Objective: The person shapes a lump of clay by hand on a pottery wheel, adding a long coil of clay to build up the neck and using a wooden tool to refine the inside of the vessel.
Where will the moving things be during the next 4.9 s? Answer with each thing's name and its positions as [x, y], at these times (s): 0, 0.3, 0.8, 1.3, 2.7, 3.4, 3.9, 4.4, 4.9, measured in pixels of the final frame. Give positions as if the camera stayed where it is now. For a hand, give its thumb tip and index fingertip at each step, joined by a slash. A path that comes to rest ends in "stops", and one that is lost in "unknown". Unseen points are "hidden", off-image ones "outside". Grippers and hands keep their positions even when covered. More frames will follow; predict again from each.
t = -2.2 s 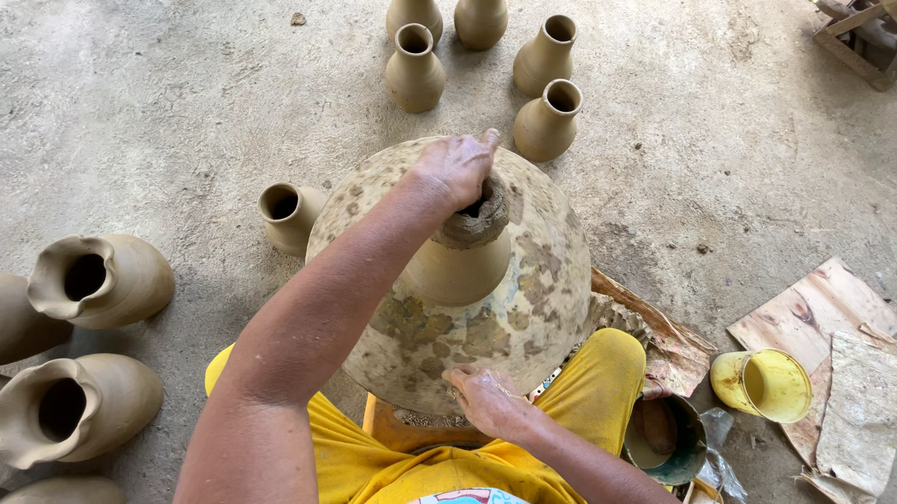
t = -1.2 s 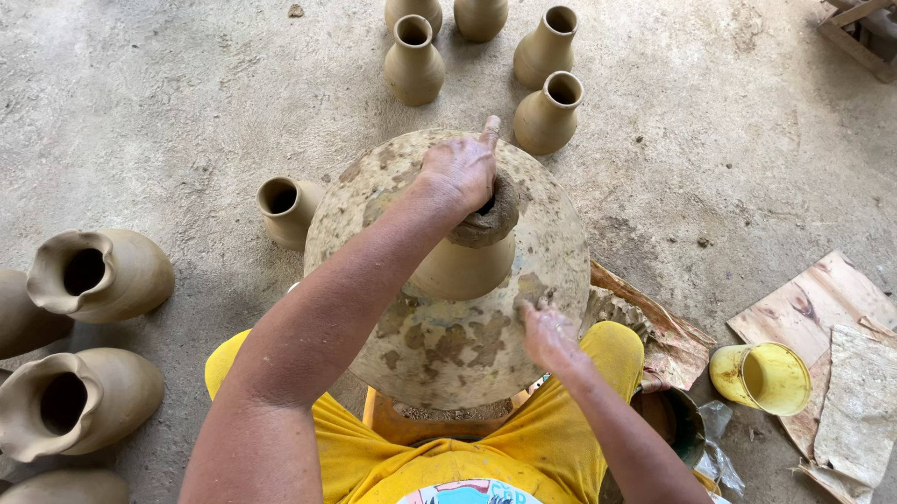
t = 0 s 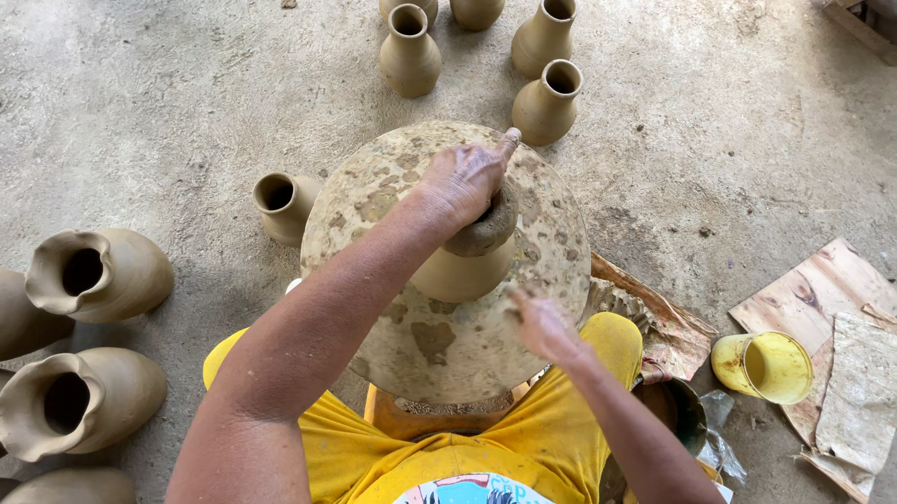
round clay-stained pottery wheel: [446, 262] [445, 257] [448, 252] [447, 255] [444, 254] [444, 258] [448, 255] [448, 255] [348, 210]
wet clay vessel with coiled neck: [464, 237] [462, 233] [466, 232] [462, 235] [452, 232] [457, 228] [450, 216] [483, 205] [483, 205]
left hand: [482, 173]/[513, 121] [473, 180]/[505, 116] [473, 175]/[493, 108] [467, 182]/[476, 108] [450, 153]/[469, 96] [457, 166]/[463, 115] [452, 155]/[469, 135] [435, 156]/[441, 131] [226, 272]/[219, 294]
right hand: [508, 297]/[500, 268] [519, 313]/[518, 299] [537, 319]/[529, 297] [542, 322]/[530, 286] [526, 340]/[520, 314] [506, 348]/[502, 320] [529, 141]/[487, 119] [584, 185]/[569, 135] [646, 321]/[650, 322]

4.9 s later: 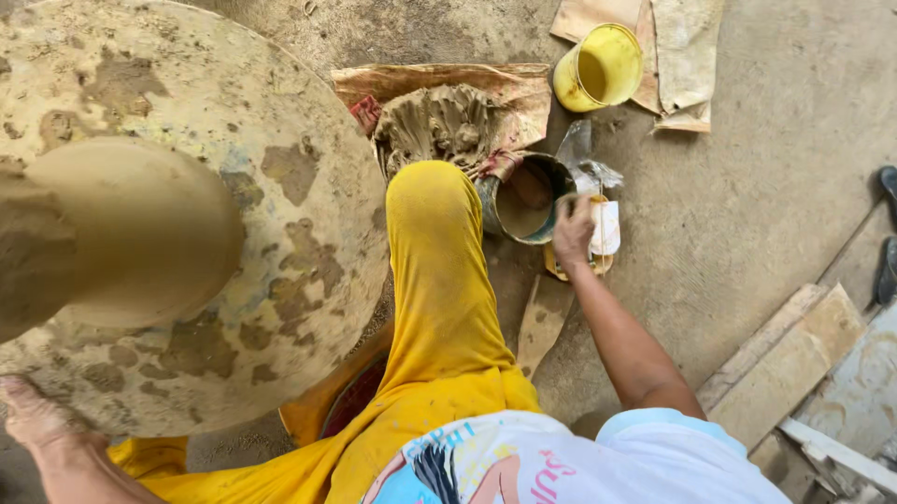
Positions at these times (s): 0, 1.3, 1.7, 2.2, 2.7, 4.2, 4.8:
round clay-stained pottery wheel: [147, 213] [316, 257] [294, 223] [283, 221] [286, 227] [233, 243] [283, 227]
wet clay vessel with coiled neck: [105, 238] [105, 238] [88, 307] [162, 258] [181, 246] [201, 227] [205, 223]
left hand: [12, 373]/[41, 387] [133, 316]/[83, 320] [180, 316]/[145, 339] [416, 396]/[420, 377] [421, 405]/[420, 381] [180, 272]/[172, 265] [162, 339]/[130, 360]
right hand: [562, 198]/[567, 197] [598, 238]/[588, 218] [163, 212]/[45, 122] [172, 125]/[144, 80] [209, 116]/[175, 63] [220, 122]/[178, 59] [219, 115]/[171, 51]

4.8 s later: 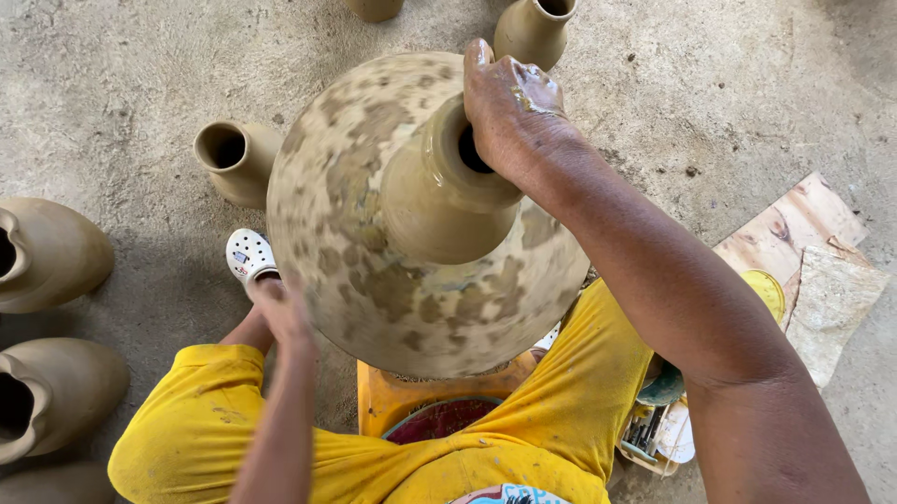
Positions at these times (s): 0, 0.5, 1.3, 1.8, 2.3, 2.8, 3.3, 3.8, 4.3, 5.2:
round clay-stained pottery wheel: [430, 214] [436, 208] [433, 208] [435, 208] [431, 205] [431, 207] [433, 205] [401, 187] [419, 192] [393, 187]
wet clay vessel with coiled neck: [453, 183] [449, 180] [455, 183] [453, 177] [452, 182] [454, 174] [449, 178] [432, 193] stops
left hand: [292, 268]/[248, 278] [362, 319]/[341, 332] [474, 393]/[475, 387] [329, 290]/[309, 306] [487, 393]/[483, 377] [486, 394]/[481, 377] [486, 393]/[477, 377] [472, 410]/[470, 383] [449, 419]/[449, 391] [430, 418]/[425, 389]
right hand: [491, 117]/[489, 69] [483, 109]/[481, 66] [492, 117]/[490, 74] [490, 111]/[483, 66] [486, 115]/[481, 79] [497, 109]/[491, 58] [489, 116]/[481, 71] [656, 203]/[664, 193] [642, 308]/[653, 312] [650, 312]/[646, 308]

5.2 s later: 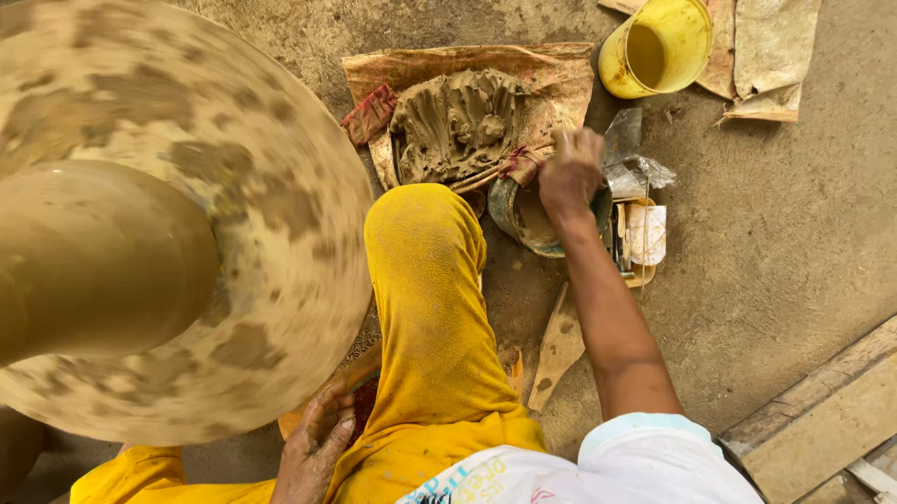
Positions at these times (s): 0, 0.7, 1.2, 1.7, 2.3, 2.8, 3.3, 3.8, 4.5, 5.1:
round clay-stained pottery wheel: [126, 224] [112, 229] [131, 226] [122, 235] [124, 231] [129, 228] [117, 231] [124, 246] [127, 219] [119, 236]
red patterned cloth strip: [534, 160] [571, 172] [562, 204] [564, 210] [564, 213] [568, 211] [566, 204] [619, 167] [688, 229] hidden
left hand: [348, 423]/[339, 388] [348, 414]/[340, 374] [303, 413]/[291, 370] [317, 420]/[307, 376] [333, 416]/[321, 374] [342, 417]/[331, 376] [351, 415]/[343, 374] [359, 385]/[340, 293] [663, 215]/[675, 193] [741, 196]/[745, 179]
right hand: [559, 147]/[553, 144] [584, 176]/[581, 149] [538, 210]/[525, 205] [529, 208]/[519, 204] [522, 214]/[515, 215] [530, 196]/[524, 198] [527, 187]/[523, 192] [604, 165]/[595, 168] [631, 231]/[689, 227] [556, 217]/[555, 196]

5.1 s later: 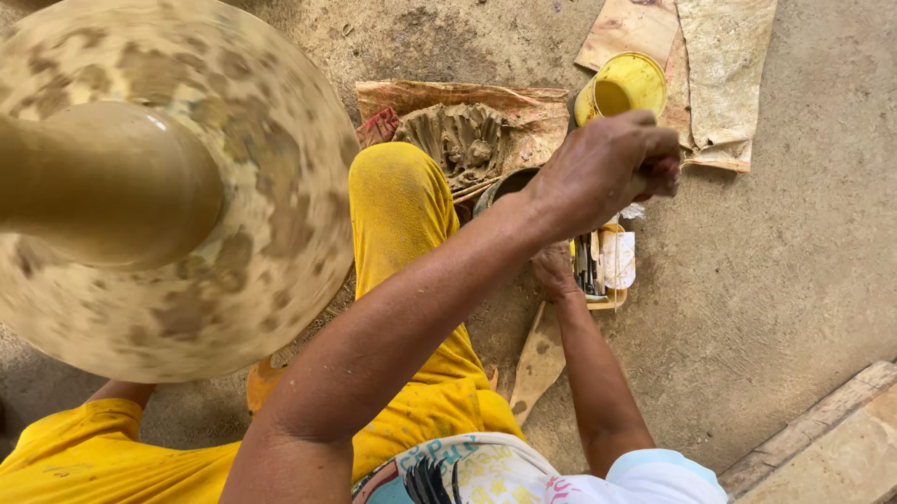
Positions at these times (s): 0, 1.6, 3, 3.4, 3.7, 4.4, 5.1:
round clay-stained pottery wheel: [151, 185] [161, 186] [132, 204] [205, 188] [216, 183] [237, 181] [184, 183]
wet clay vessel with coiled neck: [95, 182] [95, 182] [95, 182] [44, 179] [58, 171] [57, 168] [44, 171]
left hand: [659, 182]/[660, 168] [154, 342]/[135, 367] outside [74, 266]/[11, 281] [165, 312]/[130, 351] [339, 311]/[358, 319] [346, 342]/[347, 325]
right hand: [532, 236]/[531, 217] outside [44, 48]/outside [20, 114]/outside [19, 72]/[5, 63] [14, 69]/[8, 55] [6, 85]/outside

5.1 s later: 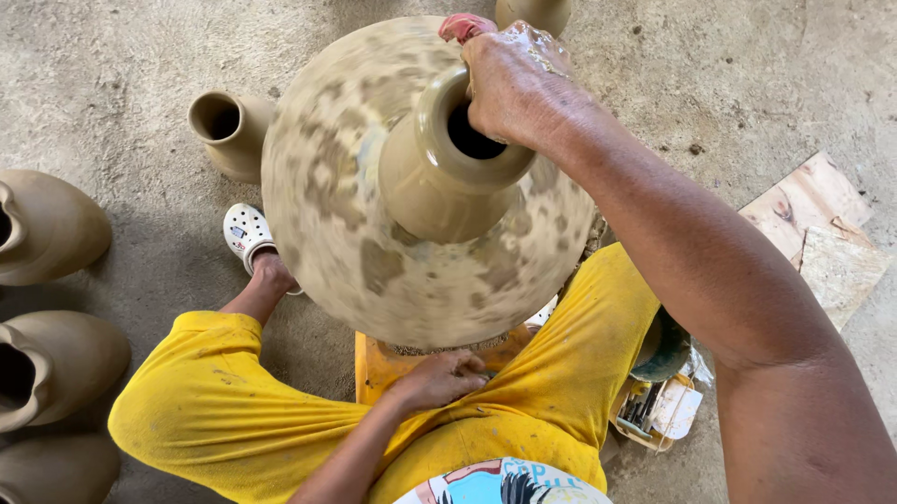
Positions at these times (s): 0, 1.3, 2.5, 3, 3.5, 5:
round clay-stained pottery wheel: [429, 182] [441, 192] [445, 196] [439, 201] [443, 198] [442, 194]
red patterned cloth strip: [467, 31] [480, 41] [476, 44] [487, 35] [479, 29] [487, 33]
left hand: [481, 377]/[473, 360] [493, 376]/[486, 359] [488, 383]/[478, 363] [302, 163]/[278, 142] [484, 387]/[475, 372] [486, 386]/[478, 366]
right hand: [485, 101]/[483, 82] [495, 112]/[492, 101] [496, 112]/[494, 94] [495, 111]/[501, 91] [495, 108]/[493, 87] [491, 116]/[502, 92]

